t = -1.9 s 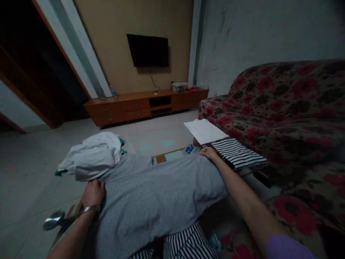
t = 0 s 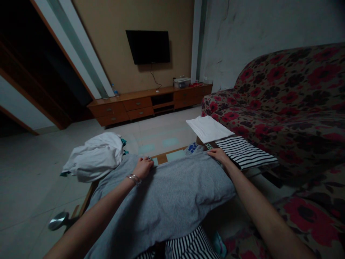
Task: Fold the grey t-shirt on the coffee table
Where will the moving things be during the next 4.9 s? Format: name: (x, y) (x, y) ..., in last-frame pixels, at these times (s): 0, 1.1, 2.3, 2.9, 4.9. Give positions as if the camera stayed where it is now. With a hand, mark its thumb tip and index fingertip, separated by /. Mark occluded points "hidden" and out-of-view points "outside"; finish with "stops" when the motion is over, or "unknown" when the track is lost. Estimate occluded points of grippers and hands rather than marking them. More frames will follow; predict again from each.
grey t-shirt: (161, 199) (160, 184) (152, 187) (153, 197) (132, 130)
left hand: (152, 167)/(152, 169) (152, 155)/(151, 157) unknown
right hand: (207, 153)/(207, 154) (204, 141)/(205, 139) (231, 175)/(234, 177) (198, 173)/(196, 166) (205, 99)/(204, 97)

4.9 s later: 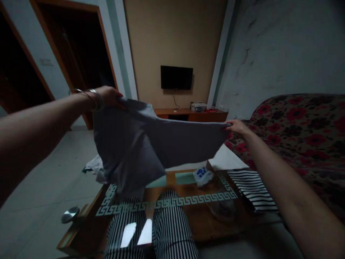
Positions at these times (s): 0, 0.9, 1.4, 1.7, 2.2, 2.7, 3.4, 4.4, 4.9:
grey t-shirt: (154, 144) (160, 175) (165, 186) (164, 187) (164, 186) (164, 187) (163, 188) (161, 188) (177, 185)
right hand: (223, 130)/(221, 128) (226, 200)/(220, 197) (226, 213)/(224, 211) (194, 209)/(192, 207) (182, 209)/(183, 206) (182, 208)/(181, 207) (184, 211)/(182, 212) (234, 194)/(234, 191) (217, 191)/(213, 190)

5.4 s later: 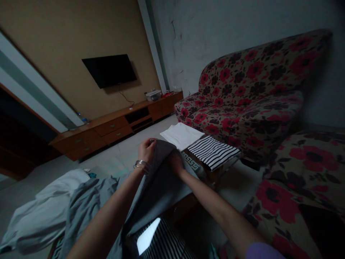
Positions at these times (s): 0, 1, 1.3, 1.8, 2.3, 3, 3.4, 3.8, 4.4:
grey t-shirt: (137, 198) (138, 199) (130, 194) (127, 197) (124, 202) (127, 202) (130, 204) (129, 206) (124, 207)
left hand: (156, 141)/(158, 140) (162, 145)/(163, 144) (168, 152)/(169, 151) (169, 152)/(170, 151) (171, 152)/(171, 152) (190, 166)/(191, 164) (205, 192)/(208, 188) (201, 197)/(203, 195) (198, 200)/(201, 197)

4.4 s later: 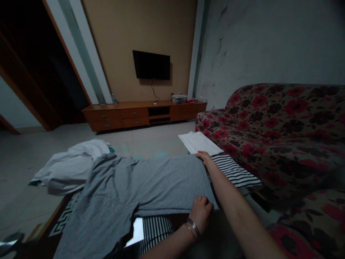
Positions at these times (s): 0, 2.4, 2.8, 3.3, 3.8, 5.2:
grey t-shirt: (137, 187) (144, 197) (146, 201) (146, 201) (147, 215) (129, 220)
right hand: (196, 155)/(198, 152) (177, 214)/(172, 215) (153, 238)/(144, 238) outside outside (76, 205)/(68, 216)

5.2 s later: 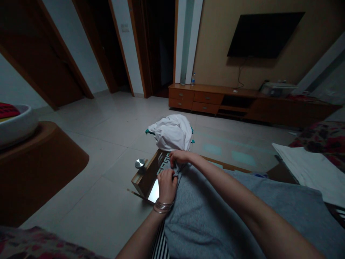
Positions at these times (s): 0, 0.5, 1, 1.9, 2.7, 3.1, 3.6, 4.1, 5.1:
grey t-shirt: (224, 207) (219, 207) (224, 209) (218, 204) (224, 203) (220, 200) (225, 205) (233, 211) (234, 216)
left hand: (175, 177)/(176, 176) (168, 167)/(166, 166) (159, 161)/(157, 162) (168, 150)/(166, 153) (191, 156)/(191, 149) (199, 167)/(196, 157) (180, 164)/(178, 154) (166, 186)/(168, 174) outside

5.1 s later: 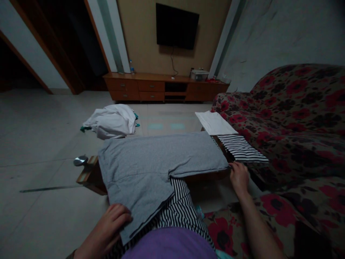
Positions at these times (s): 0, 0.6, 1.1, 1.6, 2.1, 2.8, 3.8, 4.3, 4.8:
grey t-shirt: (159, 160) (160, 163) (161, 163) (162, 164) (164, 163) (165, 165) (166, 163) stops
left hand: (123, 226)/(131, 224) (116, 229)/(118, 231) (116, 225)/(124, 223) (119, 227)/(125, 224) (104, 179)/(102, 183) (102, 184)/(100, 186) (108, 163)/(107, 156) (116, 155)/(116, 148) (105, 161)/(113, 153)
right hand: (230, 168)/(226, 164) (170, 186)/(158, 180) (166, 184)/(159, 182) stops

